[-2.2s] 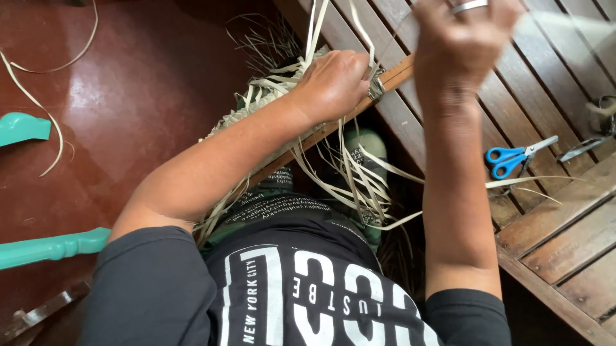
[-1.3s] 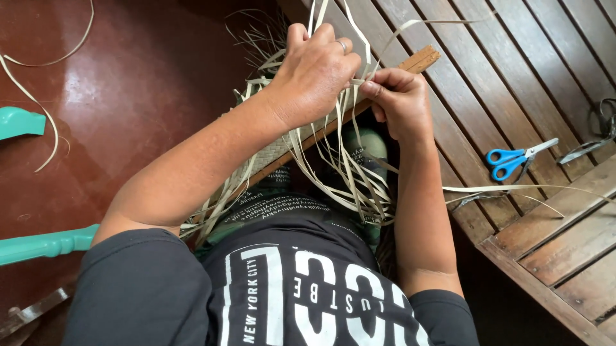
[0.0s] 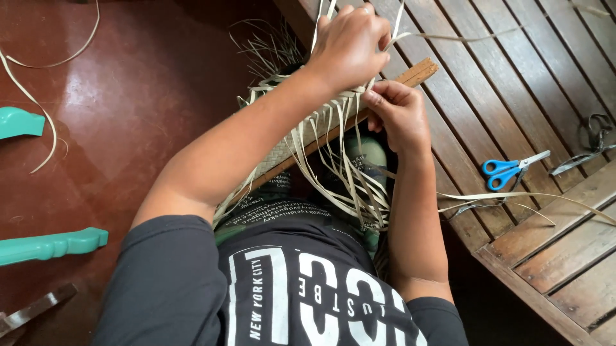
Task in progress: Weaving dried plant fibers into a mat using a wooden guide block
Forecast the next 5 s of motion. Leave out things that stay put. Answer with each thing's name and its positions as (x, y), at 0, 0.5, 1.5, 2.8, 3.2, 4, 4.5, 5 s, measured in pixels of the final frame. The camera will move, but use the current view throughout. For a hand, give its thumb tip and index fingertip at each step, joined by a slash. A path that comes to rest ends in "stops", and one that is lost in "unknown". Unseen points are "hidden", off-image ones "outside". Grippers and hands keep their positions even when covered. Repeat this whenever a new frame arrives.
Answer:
woven fiber mat with loose strands: (291, 136) (295, 126) (266, 130) (252, 136) (256, 137) (230, 128) (234, 137) (241, 136)
wooden guide stick: (327, 136) (328, 137) (306, 141) (297, 144) (299, 147) (302, 145) (306, 144) (304, 141)
right hand: (364, 92)/(366, 95) (364, 90)/(362, 96) (374, 82)/(376, 73) (337, 95)/(329, 55) (330, 93)/(325, 50) (318, 80)/(296, 62) (312, 94)/(287, 63) (333, 107)/(329, 95)

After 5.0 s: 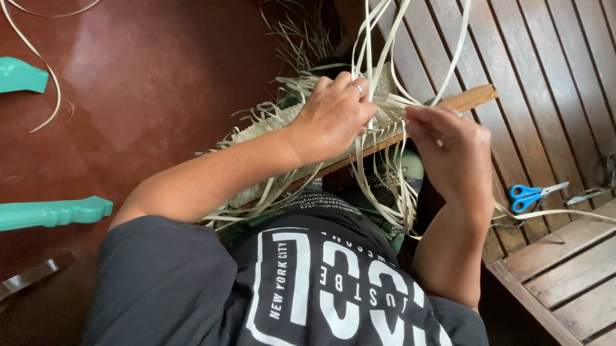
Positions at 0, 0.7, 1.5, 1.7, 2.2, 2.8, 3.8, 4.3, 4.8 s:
woven fiber mat with loose strands: (303, 139) (312, 153) (315, 139) (314, 130) (320, 132) stops
wooden guide stick: (364, 152) (367, 154) (368, 155) (368, 156) (374, 157) (374, 155) (377, 159) stops
left hand: (362, 126)/(357, 128) (346, 134)/(337, 133) (352, 152)/(345, 155) (350, 155)/(344, 158) (352, 160)/(347, 163) (352, 158)/(343, 165) (358, 159)/(342, 153) (353, 156)/(350, 157) (359, 158)/(358, 159)
right hand: (406, 126)/(405, 115) (379, 158)/(380, 149) (375, 159)/(368, 171) (360, 178)/(369, 188) (372, 150)/(379, 148) (377, 162)/(381, 163) (352, 183)/(360, 179) (359, 173)/(361, 166) (351, 171)/(354, 170)

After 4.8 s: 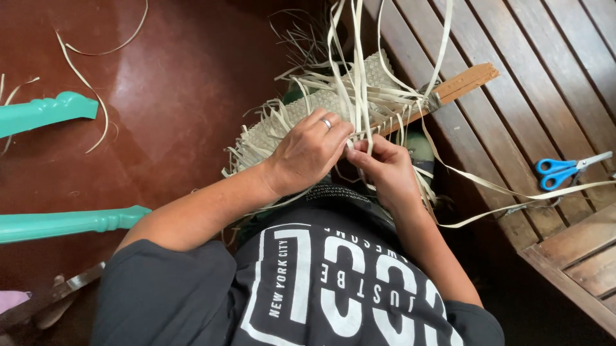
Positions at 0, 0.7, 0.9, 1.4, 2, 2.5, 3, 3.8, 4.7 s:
woven fiber mat with loose strands: (310, 115) (311, 116) (311, 113) (318, 111) (320, 109) (322, 109) (322, 108) (322, 109) (332, 107)
wooden guide stick: (371, 135) (372, 136) (371, 134) (373, 135) (377, 133) (376, 133) (377, 135) (376, 136) (383, 135)
left hand: (349, 135)/(347, 136) (346, 135)/(351, 138) (346, 135)/(348, 132) (348, 132)/(346, 131) (356, 131)/(355, 130) (360, 136)/(351, 136) (364, 138)/(351, 139) (355, 137)/(352, 138) (370, 137)/(358, 140)
right hand: (346, 152)/(350, 151) (354, 121)/(371, 130) (363, 111)/(369, 110) (357, 112)/(361, 104) (344, 173)/(348, 165) (356, 159)/(362, 154) (434, 131)/(438, 129) (365, 117)/(367, 117) (367, 155)/(365, 158)

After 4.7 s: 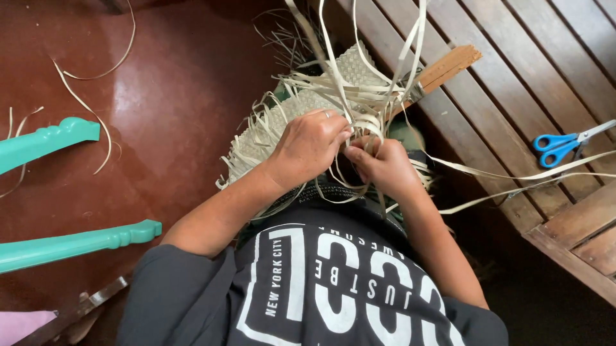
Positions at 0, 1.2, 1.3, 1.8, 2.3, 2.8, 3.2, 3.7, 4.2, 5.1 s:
woven fiber mat with loose strands: (308, 108) (302, 103) (306, 102) (308, 105) (310, 106) (314, 106) (316, 122) (295, 124) (285, 123) (286, 121)
wooden guide stick: (364, 130) (361, 127) (361, 126) (363, 130) (365, 130) (367, 134) (356, 136) (356, 136) (348, 135) (339, 135)
left hand: (349, 133)/(338, 138) (346, 125)/(340, 129) (349, 125)/(343, 127) (354, 128)/(340, 128) (350, 126)/(350, 130) (345, 122)/(352, 127) (393, 15)/(391, 21) (310, 80)/(312, 87) (300, 117)/(293, 118) (271, 107)/(277, 95)
right hand: (349, 152)/(348, 155) (376, 145)/(380, 146) (362, 165)/(366, 162) (356, 146)/(368, 151) (375, 130)/(379, 126) (367, 178)/(356, 157) (399, 206)/(385, 196) (387, 170)/(387, 163) (335, 120)/(346, 66) (348, 93)/(363, 33)

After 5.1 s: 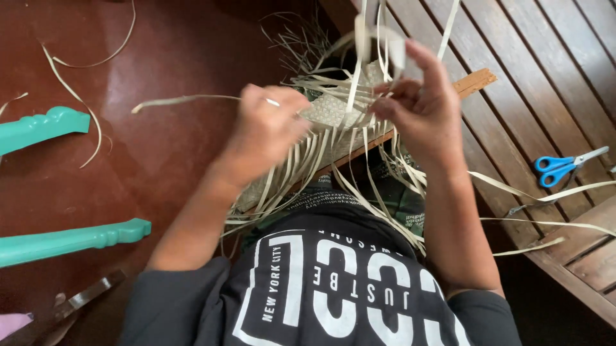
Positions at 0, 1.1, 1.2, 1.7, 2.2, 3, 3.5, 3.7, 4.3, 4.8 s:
woven fiber mat with loose strands: (313, 130) (306, 127) (307, 128) (307, 131) (316, 142) (316, 140) (311, 140) (313, 131) (319, 131) (324, 125)
wooden guide stick: (366, 147) (370, 149) (371, 150) (367, 151) (369, 155) (370, 154) (366, 155) (368, 155) (371, 149) (379, 146)
left hand: (298, 115)/(304, 103) (361, 146)/(353, 134) (361, 149)/(353, 141) (353, 156)/(375, 151) (148, 118)/(129, 75) (305, 104)/(311, 98) (301, 87)/(316, 87) (340, 126)/(343, 135) (334, 131)/(329, 139) (356, 168)/(347, 170)
right hand: (378, 107)/(400, 51) (380, 114)/(388, 120) (376, 116)/(385, 122) (374, 141)/(376, 135) (372, 137)/(374, 135) (370, 138)/(368, 141) (355, 139)/(358, 138) (351, 134)/(352, 138) (376, 150)/(375, 147) (381, 156)/(384, 156)

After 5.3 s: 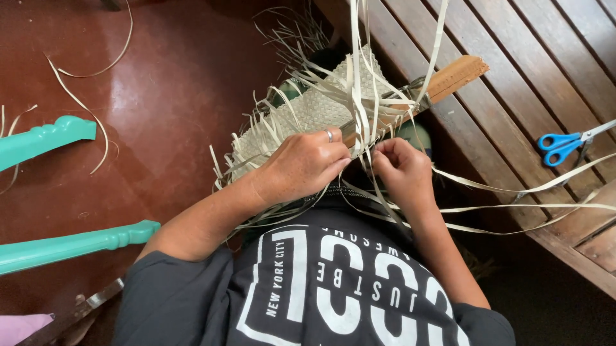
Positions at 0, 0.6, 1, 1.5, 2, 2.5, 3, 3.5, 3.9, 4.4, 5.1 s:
woven fiber mat with loose strands: (308, 117) (311, 118) (314, 120) (315, 119) (314, 120) (311, 120) (301, 130) (304, 120) (312, 116) (320, 117) (326, 114)
wooden guide stick: (366, 133) (369, 133) (369, 135) (369, 133) (369, 135) (369, 135) (360, 138) (365, 135) (369, 130) (378, 127) (381, 126)
left hand: (345, 158)/(340, 163) (348, 162)/(340, 165) (345, 166)/(335, 168) (340, 164)/(328, 169) (326, 149)/(324, 166) (339, 161)/(329, 176) (338, 165)/(337, 181) (341, 156)/(328, 164) (332, 146)/(332, 153) (343, 145)/(339, 149) (345, 139)/(349, 132)
right hand: (375, 157)/(373, 154) (360, 161)/(357, 166) (347, 183)/(348, 165) (343, 169)/(345, 161) (354, 177)/(362, 181) (498, 287)/(506, 250) (354, 160)/(362, 160) (360, 182)/(362, 176) (353, 187)/(356, 183) (372, 179)/(379, 171) (398, 171)/(410, 159)

